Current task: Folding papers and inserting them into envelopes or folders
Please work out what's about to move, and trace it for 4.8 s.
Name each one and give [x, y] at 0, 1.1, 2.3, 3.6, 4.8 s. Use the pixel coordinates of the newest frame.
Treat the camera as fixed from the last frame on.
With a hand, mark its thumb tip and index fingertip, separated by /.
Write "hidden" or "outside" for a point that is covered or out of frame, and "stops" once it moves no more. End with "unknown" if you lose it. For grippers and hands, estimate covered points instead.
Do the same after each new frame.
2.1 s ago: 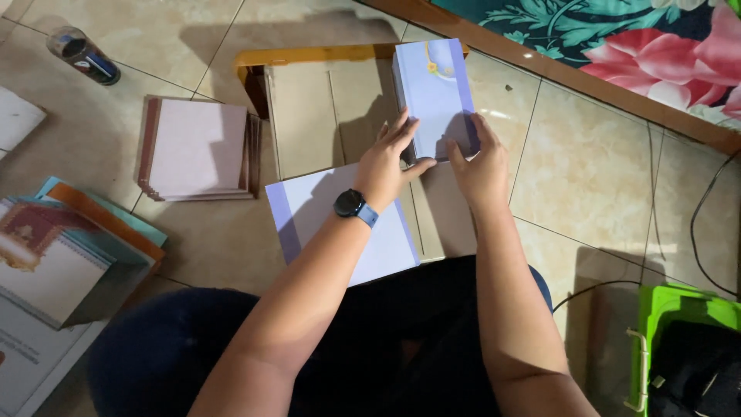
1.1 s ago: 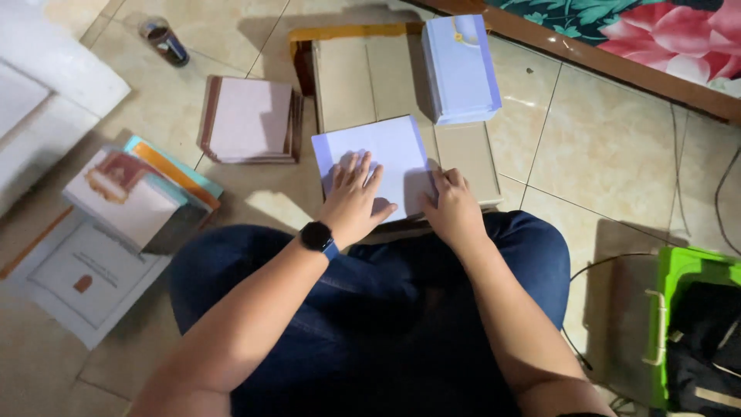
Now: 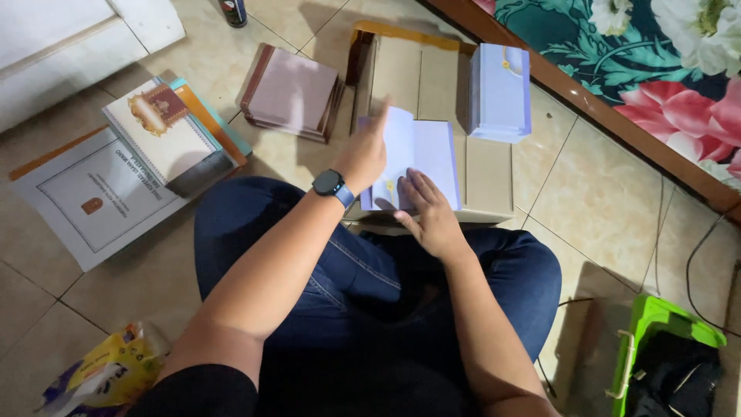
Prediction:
lavender invitation card: [394, 160] [382, 169] [422, 146] [506, 94] [498, 95]
left hand: [378, 141]/[387, 101] [398, 193]/[410, 168] [402, 134]/[402, 129] [484, 145]/[481, 117] [444, 149]/[440, 143]
right hand: [392, 213]/[400, 180] [438, 184]/[452, 152] [422, 191]/[433, 164] [531, 124]/[536, 102] [461, 181]/[467, 168]

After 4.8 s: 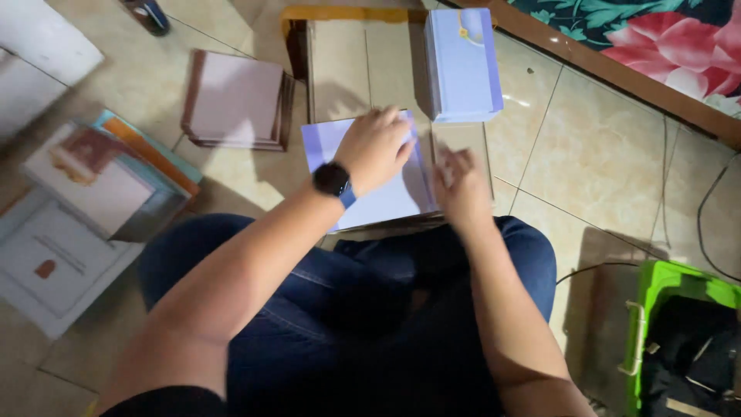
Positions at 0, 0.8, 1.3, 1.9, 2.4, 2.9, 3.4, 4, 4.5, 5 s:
lavender invitation card: [369, 171] [362, 175] [363, 173] [336, 173] [339, 173] [338, 195] [319, 197] [471, 64] [474, 57] [467, 65]
left hand: [408, 141]/[403, 135] [378, 199]/[369, 154] [376, 160]/[379, 155] [343, 164]/[342, 132] [341, 168]/[341, 132] [345, 213]/[355, 166] [298, 180]/[289, 171] [431, 107]/[429, 93] [454, 111]/[447, 78] [457, 124]/[440, 72]
right hand: [434, 172]/[439, 157] [408, 206]/[419, 185] [382, 214]/[382, 173] [370, 183]/[352, 160] [378, 201]/[369, 158] [411, 192]/[422, 151] [408, 199]/[413, 155] [479, 131]/[498, 107] [494, 94]/[505, 68] [491, 100]/[505, 78]

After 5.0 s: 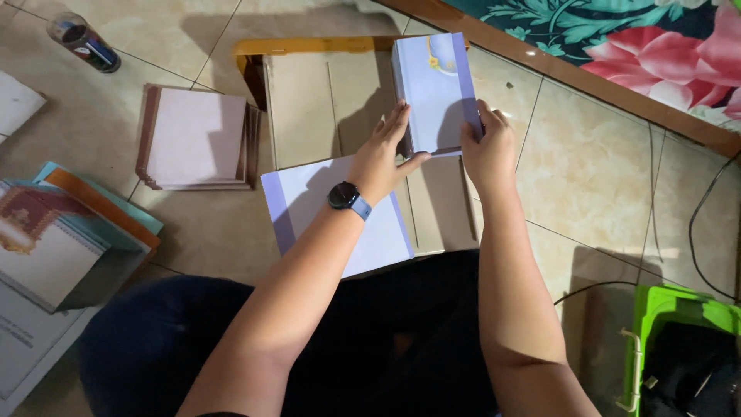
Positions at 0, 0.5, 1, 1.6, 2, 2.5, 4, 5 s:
lavender invitation card: [336, 218] [336, 218] [336, 218] [329, 222] [317, 232] [325, 219] [316, 223] [313, 197]
left hand: [431, 156]/[408, 103] [428, 154]/[407, 103] [388, 194]/[385, 169] [353, 245]/[332, 199] [337, 214]/[344, 199] [344, 210]/[348, 194] [343, 237]/[353, 198] [250, 208]/[258, 199]
right hand: [466, 128]/[479, 103] [452, 135]/[483, 99] [407, 217]/[411, 197] [393, 229]/[400, 209] [359, 258]/[344, 235] [360, 261]/[352, 239] [365, 250]/[381, 202] [409, 228]/[406, 198]

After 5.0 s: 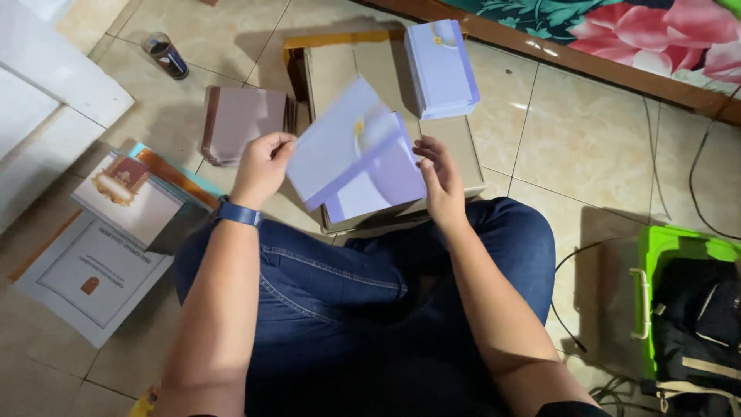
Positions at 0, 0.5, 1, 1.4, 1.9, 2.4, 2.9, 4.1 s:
lavender invitation card: [343, 141] [460, 36] [448, 60] [447, 64] [440, 65] stops
lavender invitation card: [376, 180] [376, 180] [376, 180] [376, 180] [376, 180] [364, 165] [362, 171] [334, 166]
left hand: [293, 148]/[299, 142] [437, 78]/[436, 73] [440, 107]/[429, 71] [442, 116]/[431, 84] [408, 123]/[404, 110] [393, 212]/[374, 165] [383, 192]/[367, 168] [340, 161]/[329, 134]
right hand: [424, 160]/[421, 137] [494, 74]/[523, 31] [468, 88]/[484, 64] [460, 92]/[477, 66] [458, 121]/[459, 103] [411, 179]/[421, 162] [434, 169]/[420, 169] [349, 152]/[335, 128]

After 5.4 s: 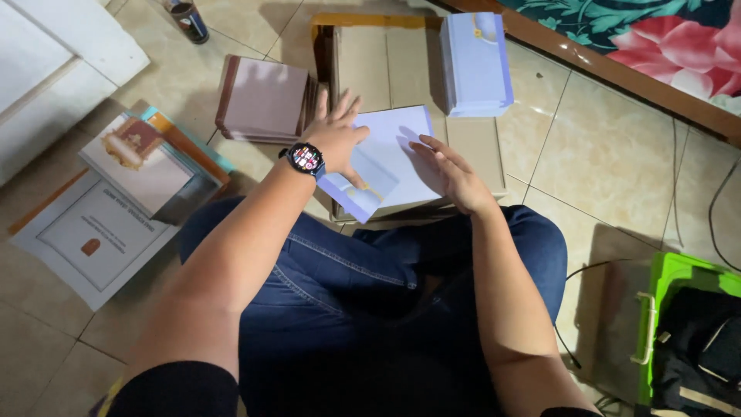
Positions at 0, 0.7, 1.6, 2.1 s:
lavender invitation card: [350, 174] [371, 117] [490, 46] [482, 47]
left hand: [363, 192]/[353, 146] [343, 125]/[338, 124] [478, 100]/[475, 50] [475, 105]/[464, 58]
right hand: [440, 154]/[424, 136] [427, 173]/[416, 140] [515, 68]/[527, 36] [500, 77]/[521, 44]

